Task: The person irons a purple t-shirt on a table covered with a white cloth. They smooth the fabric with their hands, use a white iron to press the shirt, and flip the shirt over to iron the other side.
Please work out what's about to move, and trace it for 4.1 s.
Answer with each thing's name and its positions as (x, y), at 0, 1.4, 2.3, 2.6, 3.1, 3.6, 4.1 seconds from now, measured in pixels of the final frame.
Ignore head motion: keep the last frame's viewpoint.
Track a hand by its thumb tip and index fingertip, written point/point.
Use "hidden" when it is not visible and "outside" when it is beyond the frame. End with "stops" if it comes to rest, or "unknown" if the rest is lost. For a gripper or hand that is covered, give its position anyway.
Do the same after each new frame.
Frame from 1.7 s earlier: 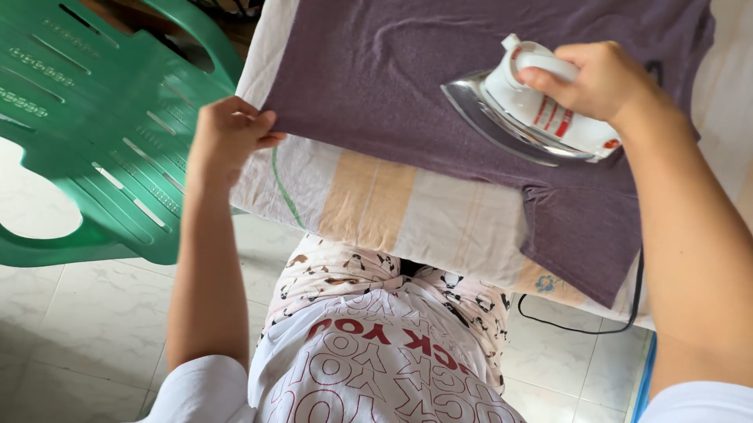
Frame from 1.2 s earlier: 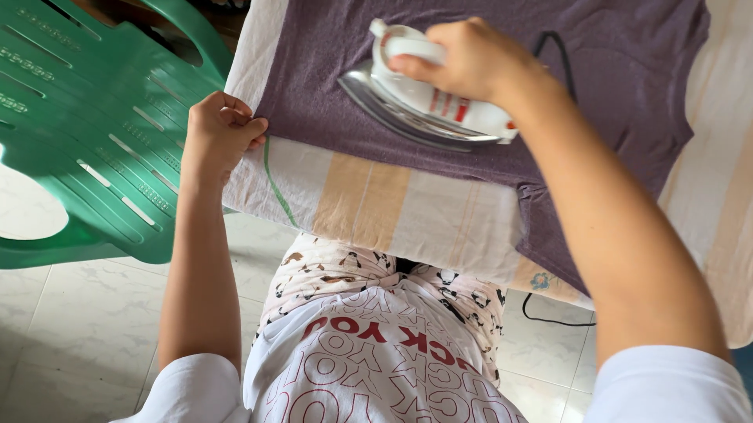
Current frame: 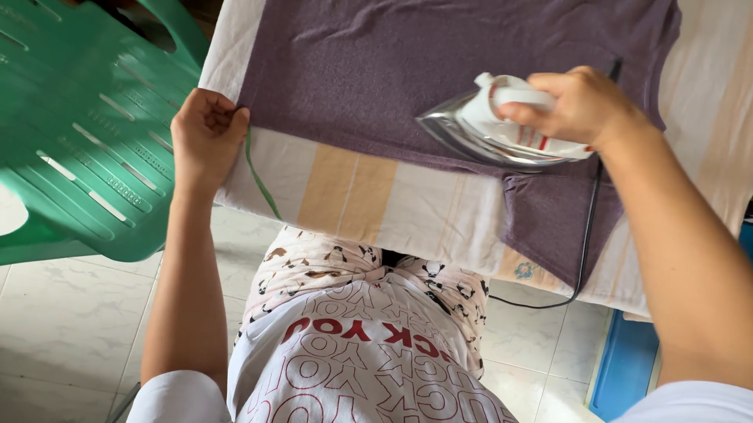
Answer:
white clothes iron: (508, 125) (500, 132) (314, 106) (355, 108) (496, 121) (384, 87) (329, 72)
left hand: (243, 110)/(230, 111) (239, 117)/(230, 117) (240, 126)/(230, 129) stops
right hand: (505, 115)/(529, 107) (500, 112)/(537, 109) (264, 76)/(321, 75) (319, 81)/(361, 77) (489, 88)/(522, 90) (360, 56)/(403, 55) (287, 36)/(336, 35)

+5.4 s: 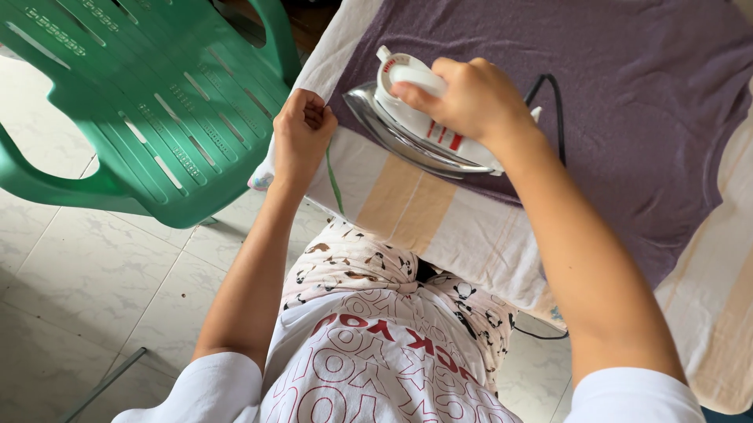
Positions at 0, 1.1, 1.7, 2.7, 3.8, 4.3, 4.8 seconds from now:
white clothes iron: (426, 122) (539, 149) (552, 155) (465, 112) (509, 134) (475, 114) (594, 144)
left hand: (329, 110)/(321, 107) (324, 106)/(320, 104) (325, 113)/(319, 109) (321, 113)/(315, 111) (382, 112)/(369, 110) (374, 106)/(360, 115) (360, 70)/(346, 78)
right hand: (399, 93)/(438, 95) (532, 125)/(555, 126) (551, 128)/(578, 132) (444, 78)/(474, 82) (491, 86)/(519, 96) (456, 69)/(483, 82) (600, 103)/(609, 119)

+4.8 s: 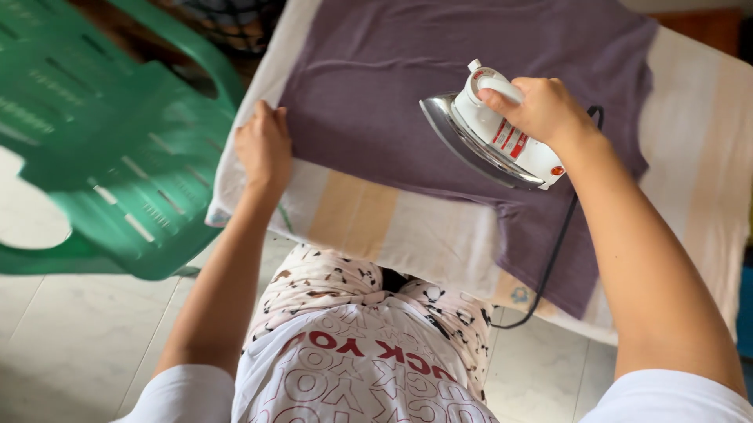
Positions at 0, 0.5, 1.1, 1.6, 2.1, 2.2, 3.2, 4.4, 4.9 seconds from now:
white clothes iron: (494, 132) (567, 145) (521, 102) (454, 57) (558, 120) (571, 129) (489, 90) (528, 123) (472, 102)
left hand: (281, 108)/(271, 117) (318, 38)/(302, 28) outside outside outside outside outside (341, 23)/(325, 26) (337, 21)/(324, 29)
right hand: (482, 95)/(503, 108) (572, 107)/(590, 126) (518, 67)/(541, 79) (439, 15)/(467, 33) (566, 73)/(581, 103) (585, 82)/(599, 114) (476, 53)/(495, 69) (526, 101)/(551, 108) (461, 77)/(487, 85)

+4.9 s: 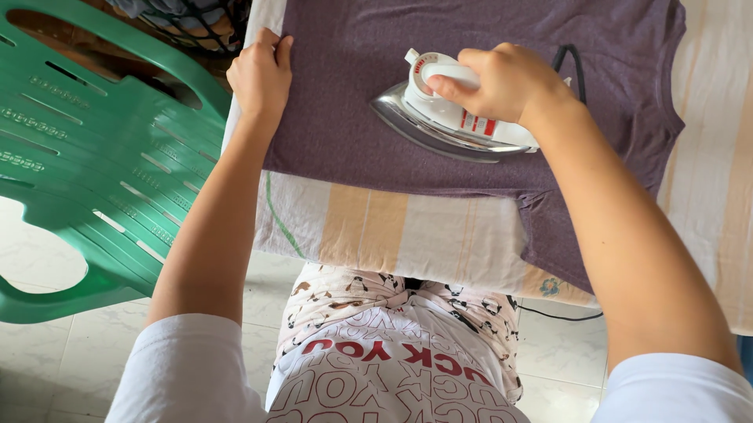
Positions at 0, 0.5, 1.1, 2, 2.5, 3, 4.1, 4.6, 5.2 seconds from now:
white clothes iron: (456, 112) (416, 105) (423, 113) (526, 139) (472, 139) (420, 140) (532, 119) (497, 99) (425, 78)
left hand: (288, 37)/(274, 48) (284, 38)/(272, 49) (284, 38)/(272, 49) (281, 39)/(273, 45) (280, 39)/(273, 45) (281, 38)/(273, 47) (279, 43)/(267, 55) stops
right hand: (439, 86)/(472, 87) (386, 80)/(424, 81) (392, 83)/(428, 87) (519, 123)/(550, 122) (452, 126)/(487, 118) (390, 129)/(428, 121) (525, 84)/(558, 87) (485, 54)/(516, 62) (399, 28)/(436, 41)

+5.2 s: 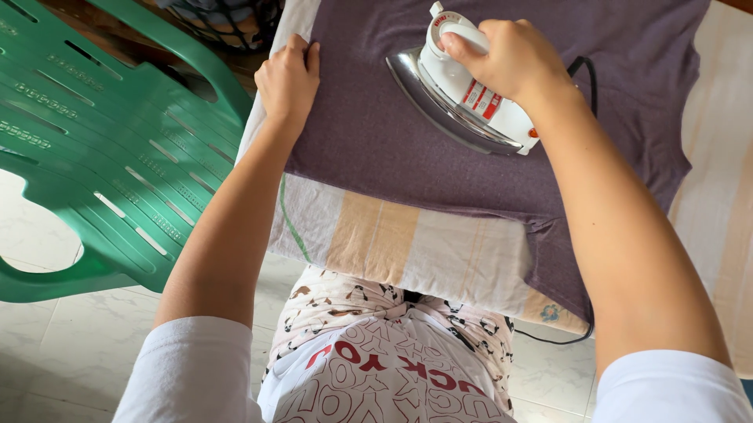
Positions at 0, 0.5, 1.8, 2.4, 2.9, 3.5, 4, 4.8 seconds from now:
white clothes iron: (464, 92) (424, 73) (454, 121) (381, 88) (352, 68) (366, 101) (344, 71) (336, 104)
left hand: (314, 43)/(302, 54) (310, 45)/(298, 56) (304, 106)/(292, 105) (283, 134)/(274, 152) (280, 135)/(273, 153) (279, 136)/(272, 153) (279, 136)/(274, 153) (287, 165)/(254, 135)
right hand: (447, 41)/(479, 57) (401, 19)/(436, 38) (431, 82)/(462, 93) (347, 32)/(390, 56) outside/(350, 21) (323, 43)/(365, 71) outside/(337, 38) (305, 33)/(339, 69)

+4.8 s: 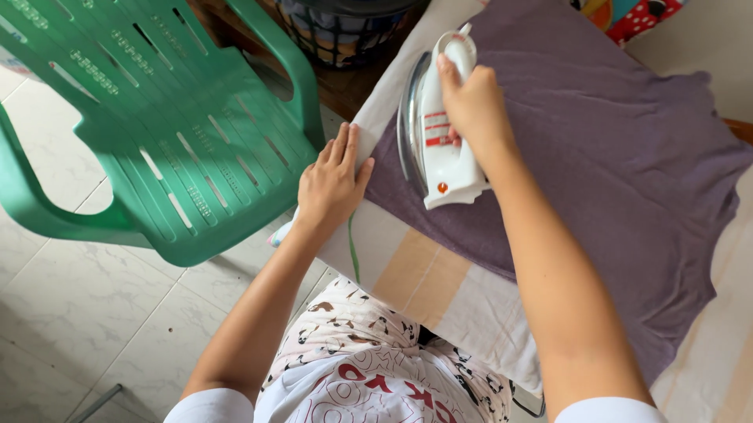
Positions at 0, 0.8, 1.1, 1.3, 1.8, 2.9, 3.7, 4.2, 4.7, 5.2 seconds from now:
white clothes iron: (438, 122) (427, 136) (433, 95) (432, 91) (427, 135) (422, 140) (428, 130) (428, 129) (428, 119) (429, 126)
right hand: (440, 56)/(450, 94) (430, 68)/(439, 106) (443, 26)/(451, 62) (444, 21)/(451, 60) (434, 67)/(444, 103) (431, 73)/(440, 108) (444, 60)/(446, 97) (445, 57)/(444, 96) (449, 45)/(449, 79) (448, 55)/(447, 90)

